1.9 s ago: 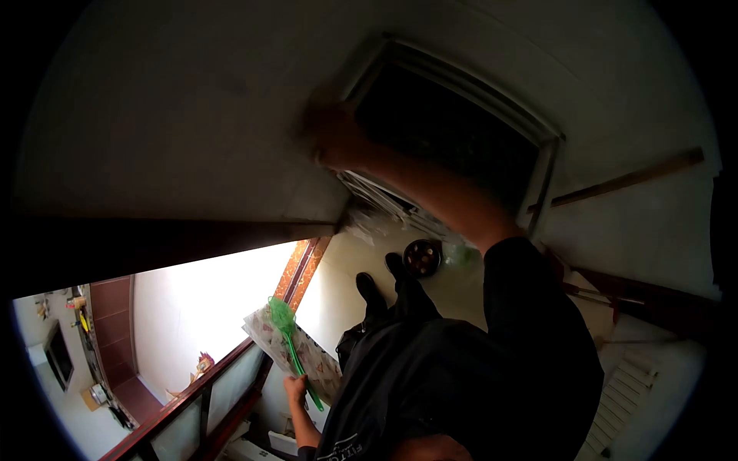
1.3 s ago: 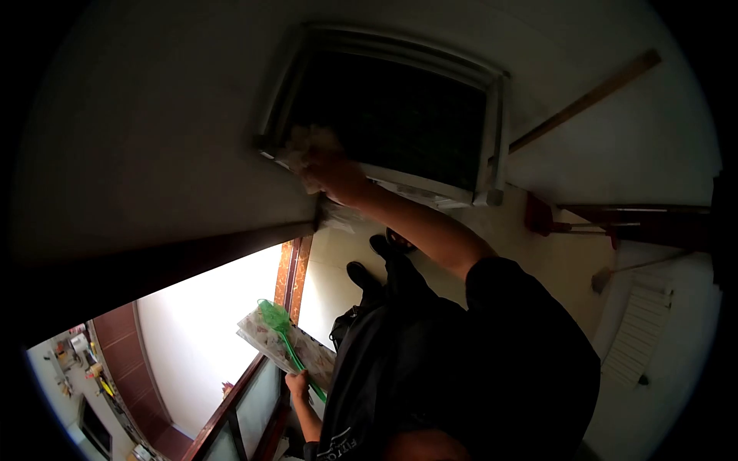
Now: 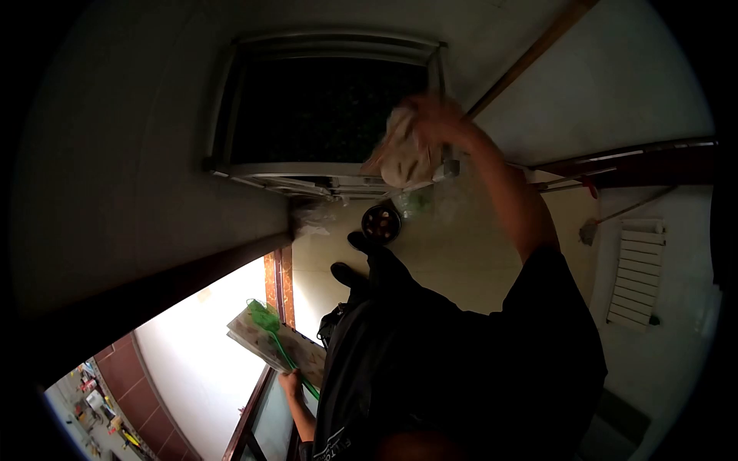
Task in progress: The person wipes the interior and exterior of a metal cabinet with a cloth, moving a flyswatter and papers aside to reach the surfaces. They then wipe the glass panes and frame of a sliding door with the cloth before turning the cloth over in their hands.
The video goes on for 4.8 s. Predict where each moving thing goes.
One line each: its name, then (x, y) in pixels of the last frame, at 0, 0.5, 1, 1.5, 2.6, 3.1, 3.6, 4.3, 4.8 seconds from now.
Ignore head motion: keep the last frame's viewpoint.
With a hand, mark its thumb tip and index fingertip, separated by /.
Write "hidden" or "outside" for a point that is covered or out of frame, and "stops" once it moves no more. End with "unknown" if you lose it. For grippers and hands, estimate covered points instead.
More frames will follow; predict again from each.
beige cleaning cloth: (402, 150) (369, 157) (370, 80) (309, 73) (256, 152) (352, 159) (248, 148) (380, 174) (262, 163)
right hand: (417, 127)/(406, 113) (369, 145)/(362, 142) (370, 93)/(381, 73) (291, 82)/(294, 69) (264, 158)/(257, 144) (373, 167)/(365, 141) (239, 168)/(234, 164) (400, 180)/(386, 164) (264, 167)/(258, 161)

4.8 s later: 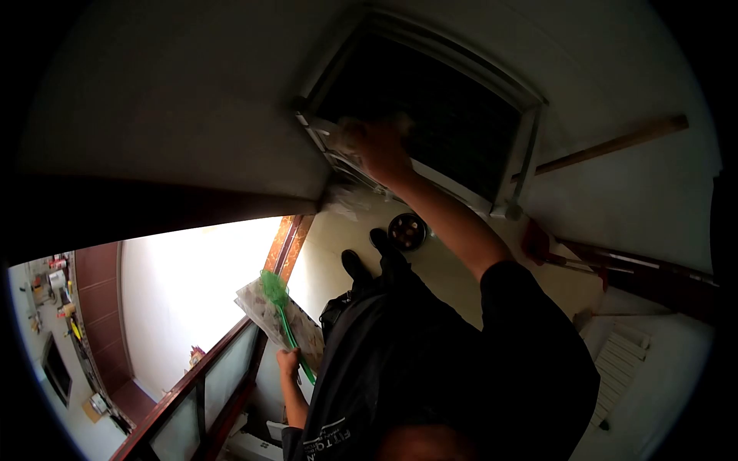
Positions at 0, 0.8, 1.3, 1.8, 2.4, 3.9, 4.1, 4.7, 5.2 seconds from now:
beige cleaning cloth: (360, 134) (363, 135) (325, 98) (362, 67) (432, 70) (550, 138) (530, 125) (539, 183) (547, 186)
right hand: (359, 139)/(355, 130) (373, 140)/(365, 125) (320, 84)/(318, 78) (356, 32)/(359, 32) (431, 44)/(433, 40) (555, 127)/(553, 120) (548, 123)/(547, 116) (541, 190)/(546, 168) (550, 187)/(546, 180)

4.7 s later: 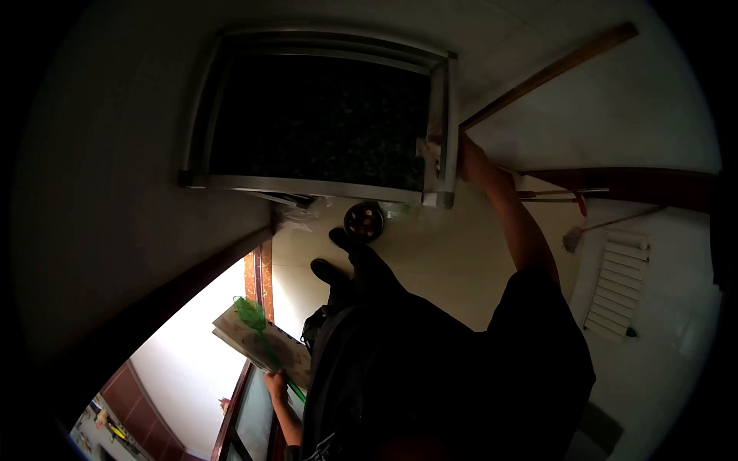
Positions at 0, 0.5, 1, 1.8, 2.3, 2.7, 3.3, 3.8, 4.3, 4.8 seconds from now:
beige cleaning cloth: (435, 148) (441, 149) (442, 202) (435, 160) (432, 146) (425, 92) (398, 48) (298, 47) (223, 50) (193, 125)
green plastic flyswatters: (264, 341) (264, 341) (266, 342) (263, 342) (264, 338) (265, 341) (272, 345) (281, 355) (284, 359) (288, 356)
patterned paper sheets: (263, 345) (261, 343) (262, 346) (261, 344) (262, 341) (264, 343) (272, 351) (281, 360) (284, 363) (288, 361)
left hand: (282, 366)/(281, 366) (280, 364)/(281, 366) (282, 366)/(281, 364) (279, 365)/(279, 364) (280, 362)/(279, 362) (282, 364)/(282, 364) (291, 365)/(290, 371) (301, 370)/(301, 377) (306, 374)/(307, 381) (310, 371)/(309, 377)
right hand: (438, 154)/(439, 130) (443, 148)/(441, 142) (448, 189)/(436, 177) (423, 185)/(431, 155) (429, 156)/(443, 128) (424, 97)/(434, 72) (391, 53)/(396, 31) (300, 49)/(295, 36) (220, 53)/(219, 41) (195, 126)/(186, 119)

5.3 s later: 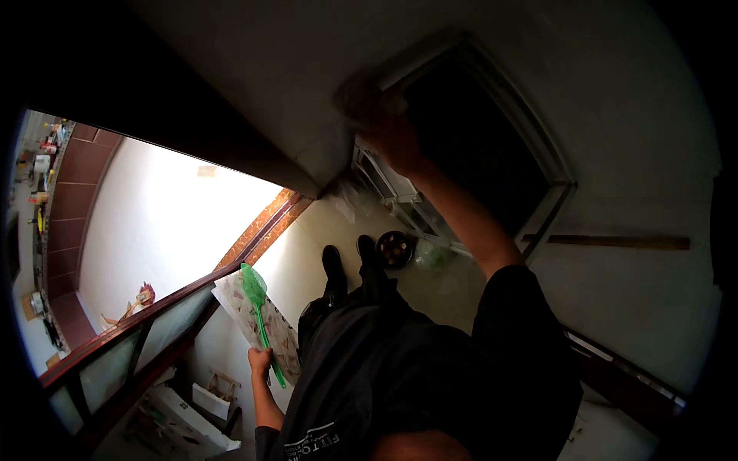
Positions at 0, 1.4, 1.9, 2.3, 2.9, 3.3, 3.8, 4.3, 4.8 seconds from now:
beige cleaning cloth: (364, 101) (486, 292) (492, 299) (514, 306) (543, 326) (537, 322) (536, 316) (537, 333) (523, 331)
green plastic flyswatters: (261, 319) (285, 290) (292, 265) (401, 234) (468, 181) (483, 187) stops
patterned paper sheets: (258, 324) (277, 288) (274, 278) (386, 242) (471, 200) (487, 203) stops
round printed hand fan: hidden hidden hidden hidden hidden hidden (435, 210) (406, 232) (406, 179)
left hand: (270, 347)/(265, 353) (257, 335)/(254, 331) (273, 342)/(269, 322) (369, 324)/(367, 285) (472, 232)/(466, 235) (496, 225)/(481, 223) (446, 238)/(446, 242) (418, 267)/(418, 274) (426, 217)/(424, 225)
right hand: (368, 132)/(359, 120) (487, 316)/(486, 307) (504, 307)/(506, 295) (531, 319)/(535, 306) (558, 344)/(563, 333) (549, 339)/(554, 330) (549, 330)/(553, 316) (551, 342)/(557, 329) (540, 337)/(544, 323)

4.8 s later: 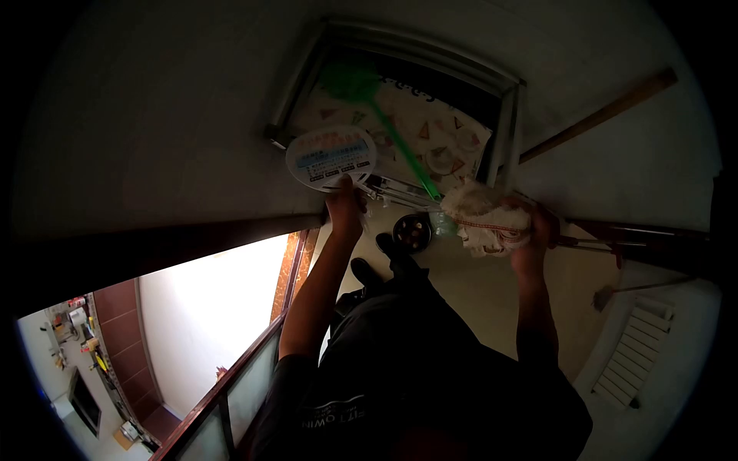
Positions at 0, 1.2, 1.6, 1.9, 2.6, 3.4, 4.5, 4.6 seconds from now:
beige cleaning cloth: (488, 218) (508, 228) (507, 230) (506, 231) (509, 240) (516, 243) (484, 160) (483, 158)
green plastic flyswatters: (384, 122) (384, 122) (384, 122) (384, 122) (414, 95) (401, 96) stops
patterned paper sheets: (392, 134) (395, 123) (392, 126) (392, 126) (380, 124) stops
round printed hand fan: (331, 158) (364, 111) stops
left hand: (349, 174)/(356, 181) (417, 180)/(401, 175) (421, 173)/(404, 167) (432, 169)/(415, 164) (456, 116)/(447, 104) (442, 107)/(432, 99) (304, 260)/(306, 267) (299, 278)/(300, 283)
right hand: (511, 214)/(506, 198) (527, 230)/(527, 214) (522, 232)/(524, 216) (519, 232)/(523, 216) (520, 245)/(523, 233) (534, 247)/(535, 238) (482, 168)/(489, 152) (480, 165)/(487, 149)

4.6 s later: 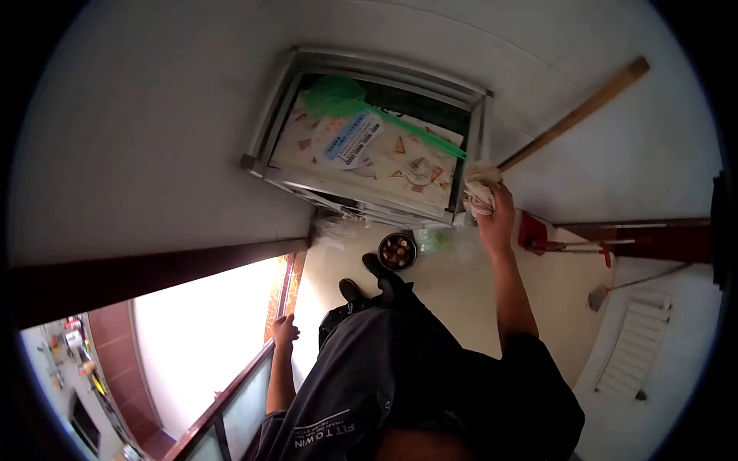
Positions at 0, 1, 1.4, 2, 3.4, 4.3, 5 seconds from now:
beige cleaning cloth: (481, 190) (478, 97) (478, 102) (408, 94) (265, 171) (297, 203) (255, 201)
left hand: (292, 313)/(294, 318) (302, 350)/(306, 354) (304, 353)/(308, 358) (331, 375)/(334, 379) (352, 400)/(356, 402) (392, 410)/(397, 412) (344, 402)/(349, 404)
right hand: (478, 197)/(485, 180) (476, 97)/(485, 84) (477, 108)/(476, 91) (409, 78)/(397, 65) (263, 189)/(263, 187) (298, 206)/(298, 202) (263, 203)/(249, 201)

